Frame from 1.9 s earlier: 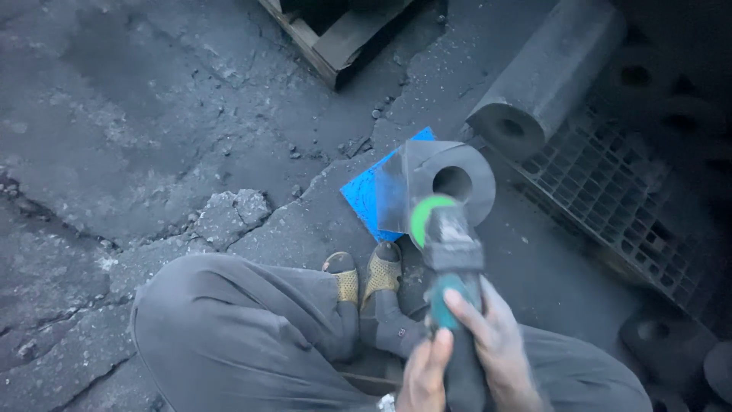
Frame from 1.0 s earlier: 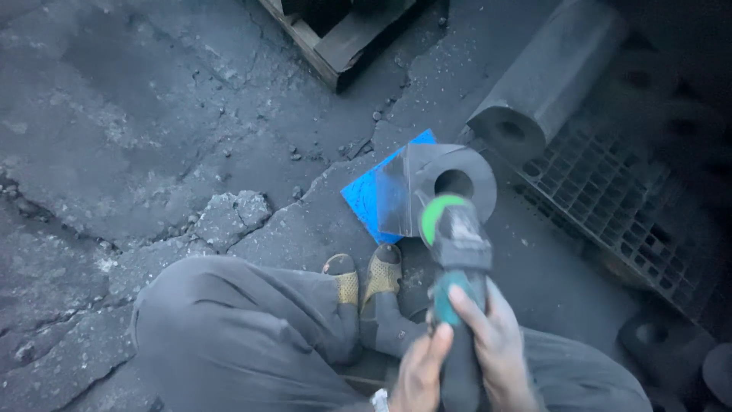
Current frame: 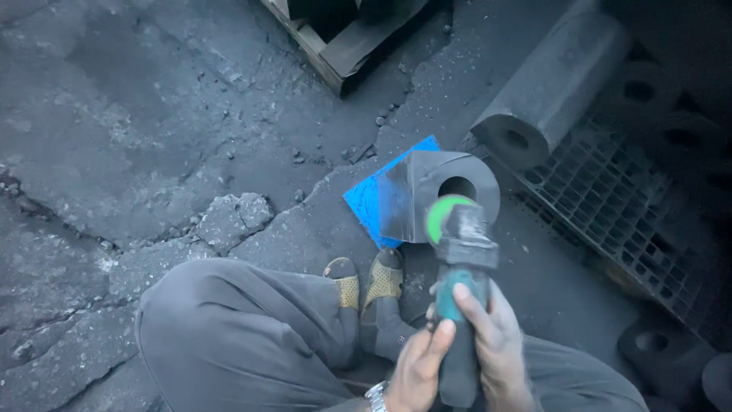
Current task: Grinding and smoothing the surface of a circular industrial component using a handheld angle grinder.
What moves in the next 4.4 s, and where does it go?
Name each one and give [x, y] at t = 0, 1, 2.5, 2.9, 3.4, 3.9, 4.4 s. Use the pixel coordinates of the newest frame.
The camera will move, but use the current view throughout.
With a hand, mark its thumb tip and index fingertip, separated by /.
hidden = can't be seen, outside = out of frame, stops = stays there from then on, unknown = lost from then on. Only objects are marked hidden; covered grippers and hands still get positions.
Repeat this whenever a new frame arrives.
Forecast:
left hand: [440, 322]/[461, 317] [432, 344]/[449, 332] [440, 317]/[459, 334] [441, 307]/[460, 332] [450, 344]/[454, 335] [442, 341]/[459, 331] [447, 360]/[448, 345]
right hand: [460, 285]/[448, 282] [448, 295]/[440, 290] [458, 280]/[446, 278] [459, 270]/[447, 269] [476, 287]/[458, 283] [465, 295]/[450, 291] [458, 305]/[448, 297]

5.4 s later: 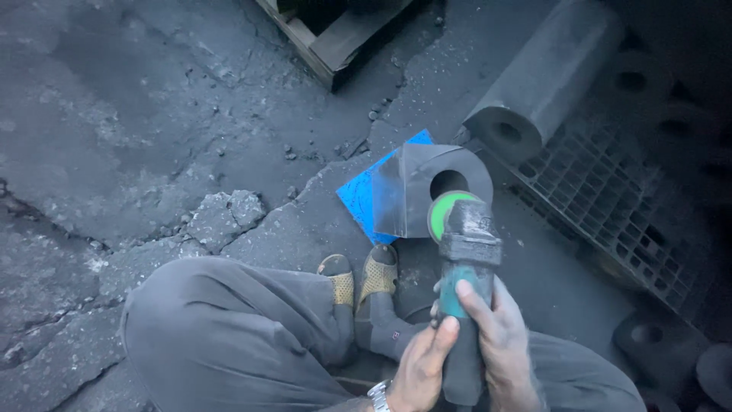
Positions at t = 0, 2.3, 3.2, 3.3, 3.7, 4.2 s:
angle grinder with green disc: [467, 286] [532, 297] [465, 281] [485, 294] [459, 279] [451, 267]
gray block with round bore: [437, 190] [462, 241] [448, 192] stops
left hand: [443, 321]/[466, 326] [465, 299]/[460, 267] [457, 323]/[464, 306] [468, 329]/[469, 307] [453, 320]/[460, 298] [442, 308]/[449, 285]
right hand: [459, 284]/[449, 280] [510, 300]/[486, 286] [466, 287]/[458, 276] [487, 295]/[473, 283] [460, 282]/[451, 273] [451, 268]/[440, 261]

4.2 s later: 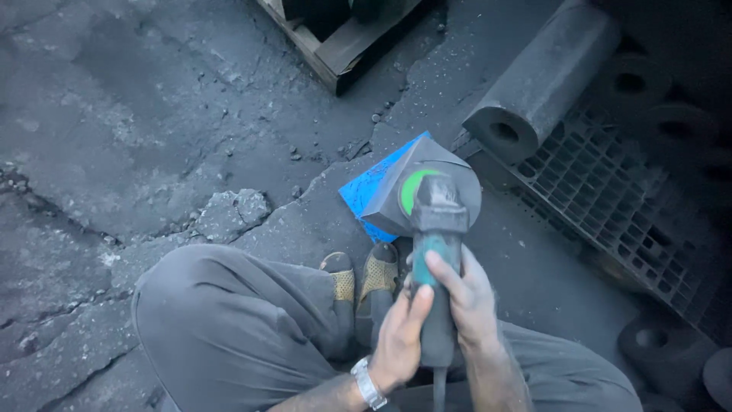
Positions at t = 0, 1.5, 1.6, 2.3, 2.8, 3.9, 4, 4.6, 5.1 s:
angle grinder with green disc: [437, 257] [440, 297] [447, 299] [470, 306] [464, 285] [499, 301] [492, 295] [485, 296] [481, 294]
left hand: [427, 295]/[437, 275] [431, 340]/[437, 305] [434, 345]/[438, 310] [442, 344]/[445, 312] [444, 326]/[451, 302] [401, 240]/[419, 210] [418, 245]/[422, 212] [482, 357]/[484, 332] [477, 358]/[481, 333]
right hand: [436, 258]/[427, 253] [440, 304]/[434, 290] [446, 308]/[439, 294] [465, 306]/[455, 296] [463, 287]/[453, 278] [509, 296]/[486, 281] [500, 290]/[479, 279] [483, 298]/[471, 291] [478, 297]/[471, 290]

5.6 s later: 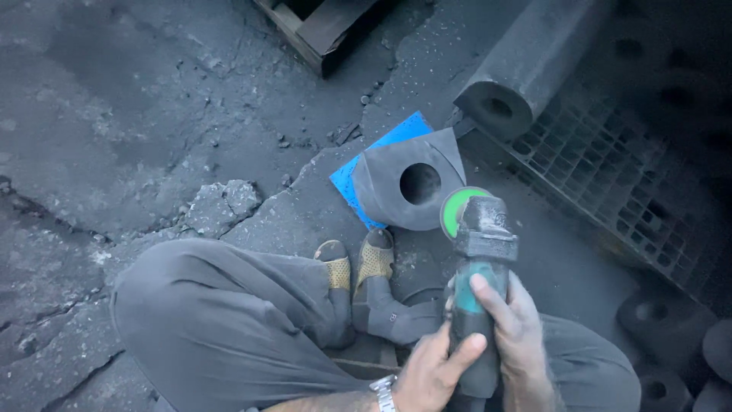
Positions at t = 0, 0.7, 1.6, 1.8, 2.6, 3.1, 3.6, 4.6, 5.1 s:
angle grinder with green disc: [480, 284] [430, 276] [438, 271] [424, 241] [476, 285] [508, 297] [515, 313] [505, 302] [480, 293]
left hand: [471, 342]/[472, 324] [437, 338]/[444, 316] [442, 329]/[446, 311] [420, 302]/[429, 293] [461, 342]/[464, 319] [472, 356]/[472, 330] [414, 236]/[416, 203] [396, 232]/[405, 194] [455, 311]/[437, 305]
right hand: [472, 279]/[463, 275] [425, 280]/[425, 268] [433, 270]/[428, 264] [421, 246]/[414, 243] [468, 280]/[455, 277] [513, 299]/[492, 288] [527, 312]/[504, 289] [512, 298]/[488, 282] [487, 285]/[465, 279]

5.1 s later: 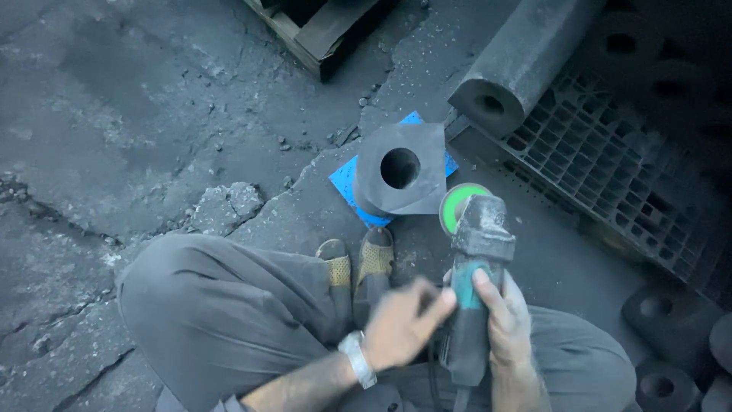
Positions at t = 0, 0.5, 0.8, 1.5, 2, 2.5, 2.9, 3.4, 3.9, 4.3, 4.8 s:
angle grinder with green disc: [476, 283] [468, 280] [448, 278] [449, 279] [450, 282] [462, 278] [470, 267] [485, 251] [531, 263] [496, 264] [475, 272]
left hand: [451, 300]/[435, 296] [452, 320]/[453, 297] [442, 317]/[447, 295] [438, 317]/[443, 294] [442, 334]/[447, 306] [450, 334]/[460, 310] [457, 320]/[467, 287] [469, 298]/[468, 290] [460, 224]/[418, 177] [437, 236]/[411, 191] [483, 325]/[489, 305]
right hand: [482, 274]/[462, 270] [468, 275]/[454, 272] [449, 274]/[441, 269] [445, 277]/[440, 270] [449, 277]/[442, 273] [460, 274]/[452, 270] [468, 258]/[459, 256] [486, 242]/[472, 239] [543, 257]/[516, 245] [509, 246]/[480, 250] [471, 257]/[465, 260]

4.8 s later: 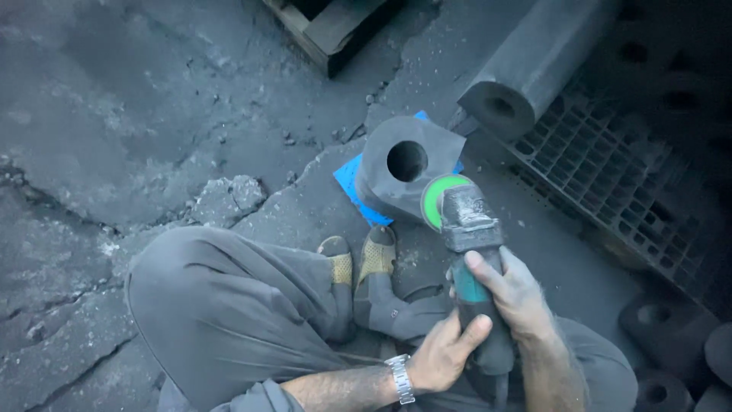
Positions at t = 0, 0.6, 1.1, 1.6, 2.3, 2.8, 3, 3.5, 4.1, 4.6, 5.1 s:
angle grinder with green disc: [477, 271] [483, 267] [466, 274] [457, 272] [497, 298] [472, 274] [465, 261] [443, 253] [425, 231] [430, 243] [431, 259]
left hand: [484, 324]/[490, 304] [482, 320]/[487, 300] [471, 327]/[475, 298] [462, 325]/[466, 299] [482, 356]/[473, 320] [461, 305]/[469, 293] [452, 295]/[465, 294] [432, 286]/[451, 275] [419, 263]/[440, 257] [426, 280]/[441, 263] [424, 295]/[435, 275]
right hand: [474, 256]/[467, 259] [474, 256]/[471, 257] [459, 262]/[455, 263] [451, 259]/[447, 260] [497, 285]/[481, 282] [471, 271]/[458, 266] [460, 259]/[453, 254] [437, 253]/[435, 244] [422, 228]/[419, 227] [429, 246]/[426, 241] [427, 262]/[426, 252]

